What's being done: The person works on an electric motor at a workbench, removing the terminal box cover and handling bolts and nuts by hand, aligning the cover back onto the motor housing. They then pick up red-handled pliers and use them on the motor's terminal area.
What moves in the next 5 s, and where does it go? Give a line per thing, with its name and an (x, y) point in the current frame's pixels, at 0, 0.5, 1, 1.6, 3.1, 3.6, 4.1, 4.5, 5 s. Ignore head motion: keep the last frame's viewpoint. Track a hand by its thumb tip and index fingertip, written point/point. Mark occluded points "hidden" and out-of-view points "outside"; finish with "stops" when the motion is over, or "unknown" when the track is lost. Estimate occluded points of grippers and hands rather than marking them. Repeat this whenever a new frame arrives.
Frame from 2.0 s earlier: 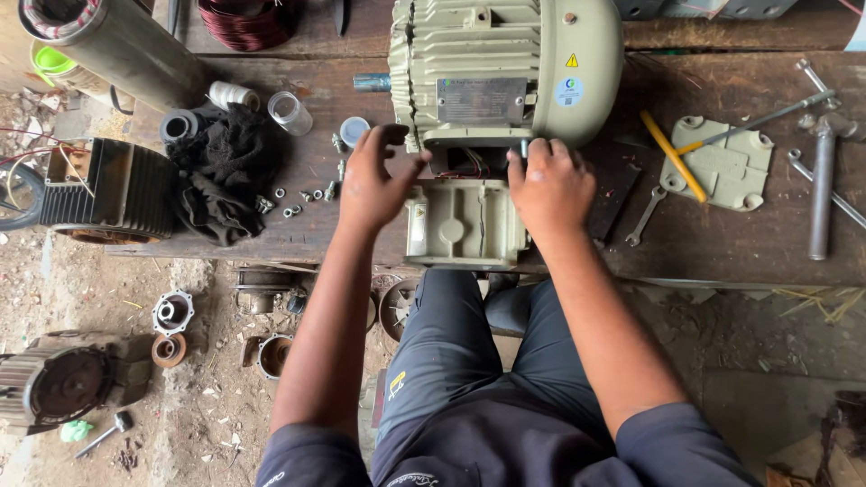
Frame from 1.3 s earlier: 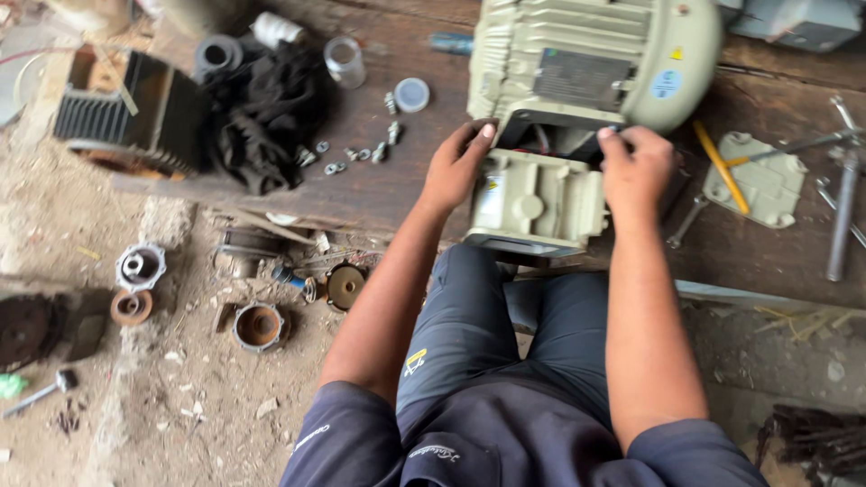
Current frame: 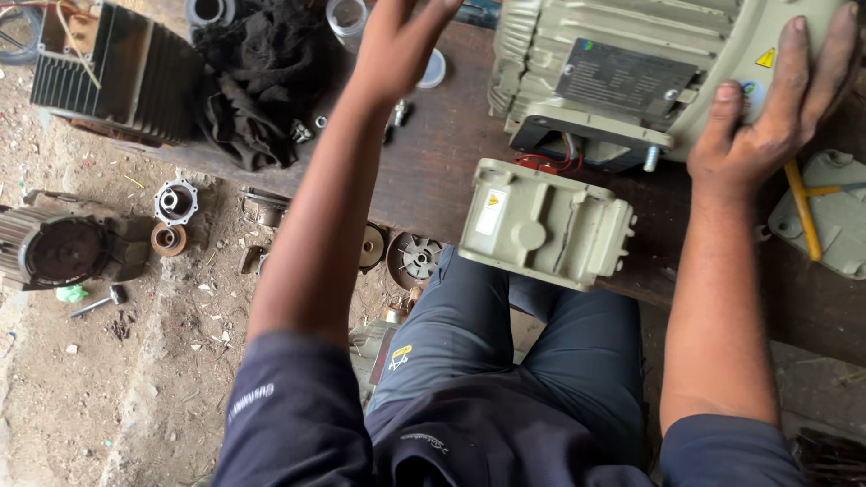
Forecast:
pale green electric motor: (656, 65) (722, 95) (674, 76) (662, 84) (628, 82) stops
pale green terminal box: (544, 226) (544, 226) (544, 226) (566, 260) (635, 262) stops
silver threaded stud bolt: (371, 141) (371, 141) (371, 141) (371, 141) (371, 141) (371, 141) (371, 141) (371, 141) (415, 204)
right hand: (729, 93)/(793, 24) (752, 107)/(822, 38) (604, 267)/(664, 218) (589, 323)/(553, 303) (655, 322)/(637, 296) (567, 332)/(592, 321) (530, 377)/(541, 364) (521, 406)/(533, 394) (546, 410)/(556, 402)

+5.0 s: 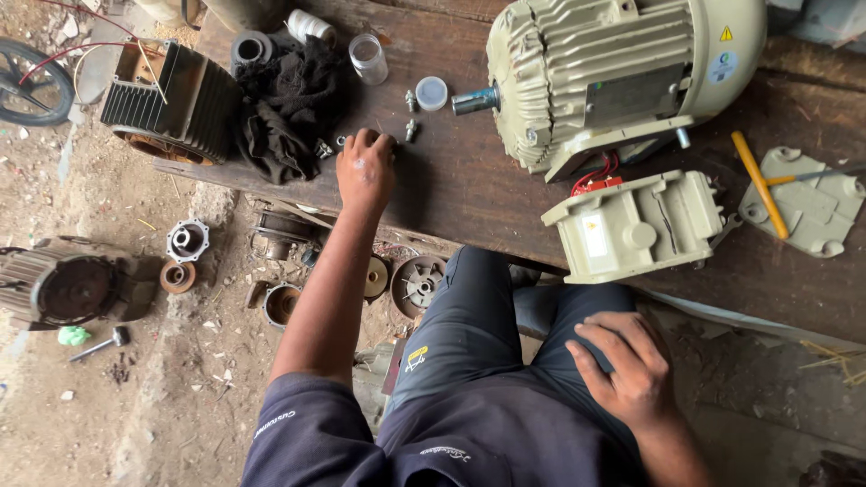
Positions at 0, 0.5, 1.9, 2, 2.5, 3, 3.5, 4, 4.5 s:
silver threaded stud bolt: (438, 188) (504, 250) (427, 169) (427, 170) (427, 166) (431, 164) stops
small silver hex nut: hidden (508, 255) (422, 167) (421, 167) (420, 163) stops
left hand: (388, 156)/(391, 144) (504, 263)/(496, 237) (415, 175)/(411, 161) (415, 175)/(411, 161) stops
right hand: (573, 340)/(581, 328) (542, 279)/(551, 250) (430, 161)/(428, 160) (430, 161)/(430, 160) (429, 163)/(429, 158) (429, 164)/(428, 161) (430, 165)/(430, 158) (426, 166)/(424, 155) (428, 164)/(428, 150)

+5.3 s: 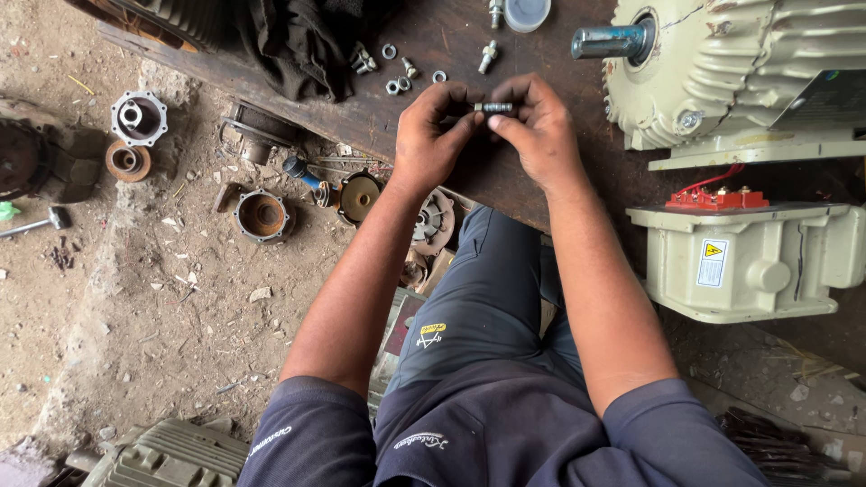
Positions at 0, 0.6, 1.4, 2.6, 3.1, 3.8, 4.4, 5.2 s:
silver threaded stud bolt: (495, 107) (506, 125) (655, 287) (743, 176) (746, 165) (739, 155) (741, 163) (745, 165)
left hand: (478, 117)/(471, 96) (477, 113)/(470, 94) (466, 108)/(464, 88) (683, 206)/(686, 196) (733, 168)/(739, 182) (722, 149)/(727, 162) (733, 153)/(735, 166) (742, 147)/(747, 165)
right hand: (493, 114)/(498, 95) (509, 105)/(514, 91) (663, 296)/(712, 261) (739, 189)/(771, 181) (751, 186)/(774, 186) (740, 180)/(751, 188) (727, 188)/(746, 188) (734, 187)/(756, 190)

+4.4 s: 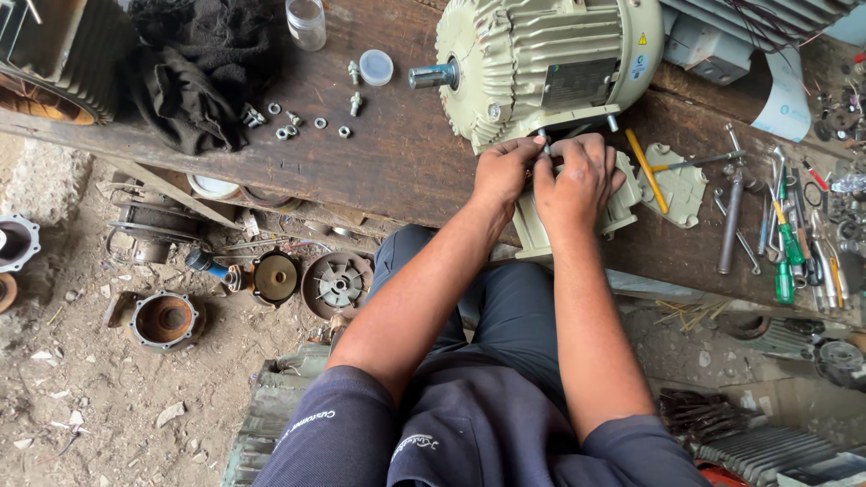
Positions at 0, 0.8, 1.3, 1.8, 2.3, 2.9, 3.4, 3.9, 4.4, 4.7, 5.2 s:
left hand: (540, 138)/(546, 148) (543, 133)/(552, 145) (541, 134)/(550, 144) (535, 135)/(546, 144) (531, 136)/(540, 147) (532, 135)/(538, 141) (527, 131)/(526, 142) (515, 131)/(512, 141) (530, 131)/(529, 145) (532, 131)/(533, 145) (526, 131)/(524, 144)

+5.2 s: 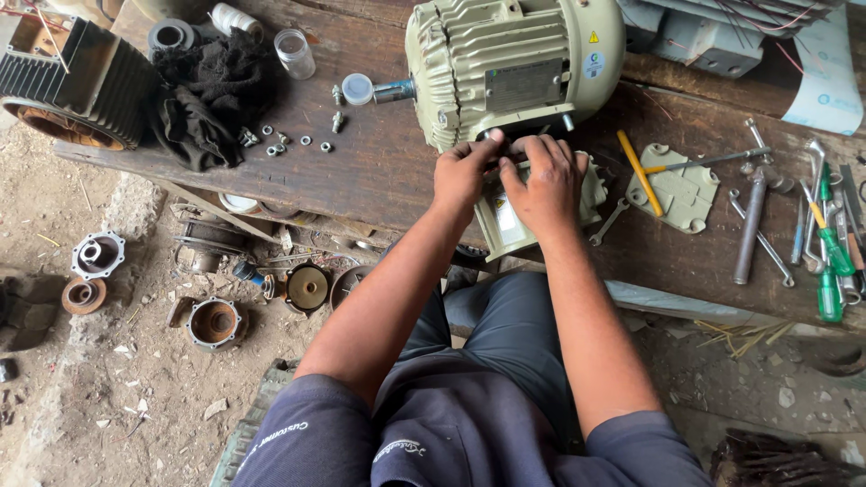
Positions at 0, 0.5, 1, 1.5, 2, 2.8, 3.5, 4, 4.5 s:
silver threaded stud bolt: (337, 122) (337, 122) (337, 122) (337, 122) (337, 122) (335, 119) (367, 180) stops
left hand: (491, 137)/(495, 151) (482, 135)/(490, 143) (487, 133)/(498, 140) (487, 132)/(496, 141) (489, 128)/(489, 140) (337, 128)/(325, 119) (362, 188)/(358, 173) (365, 183)/(364, 168) (367, 185)/(362, 179)
right hand: (503, 161)/(515, 152) (502, 161)/(514, 153) (521, 153)/(537, 145) (555, 114)/(566, 118) (558, 109)/(566, 122) (419, 245)/(422, 231) (382, 176)/(381, 177) stops

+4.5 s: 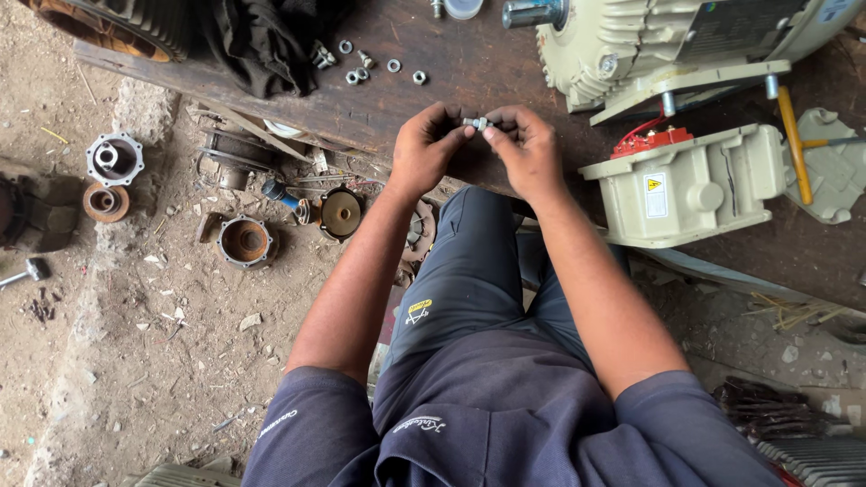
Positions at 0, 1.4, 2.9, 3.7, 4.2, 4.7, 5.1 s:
silver threaded stud bolt: (478, 123) (427, 74) (431, 76) (417, 67) (418, 71) (405, 64) (409, 66)
small silver hex nut: (482, 123) (434, 73) (439, 76) (427, 67) (429, 69) (432, 59) (429, 53)
left hand: (468, 131)/(462, 122) (421, 78)/(409, 64) (419, 77)/(410, 67) (410, 66)/(401, 74) (405, 61)/(396, 87) (387, 59)/(392, 83) (398, 62)/(399, 84)
right hand: (486, 129)/(486, 119) (437, 76)/(445, 78) (442, 91)/(440, 72) (435, 71)/(430, 54) (430, 64)/(425, 60) (433, 58)/(424, 43) (452, 96)/(458, 67)

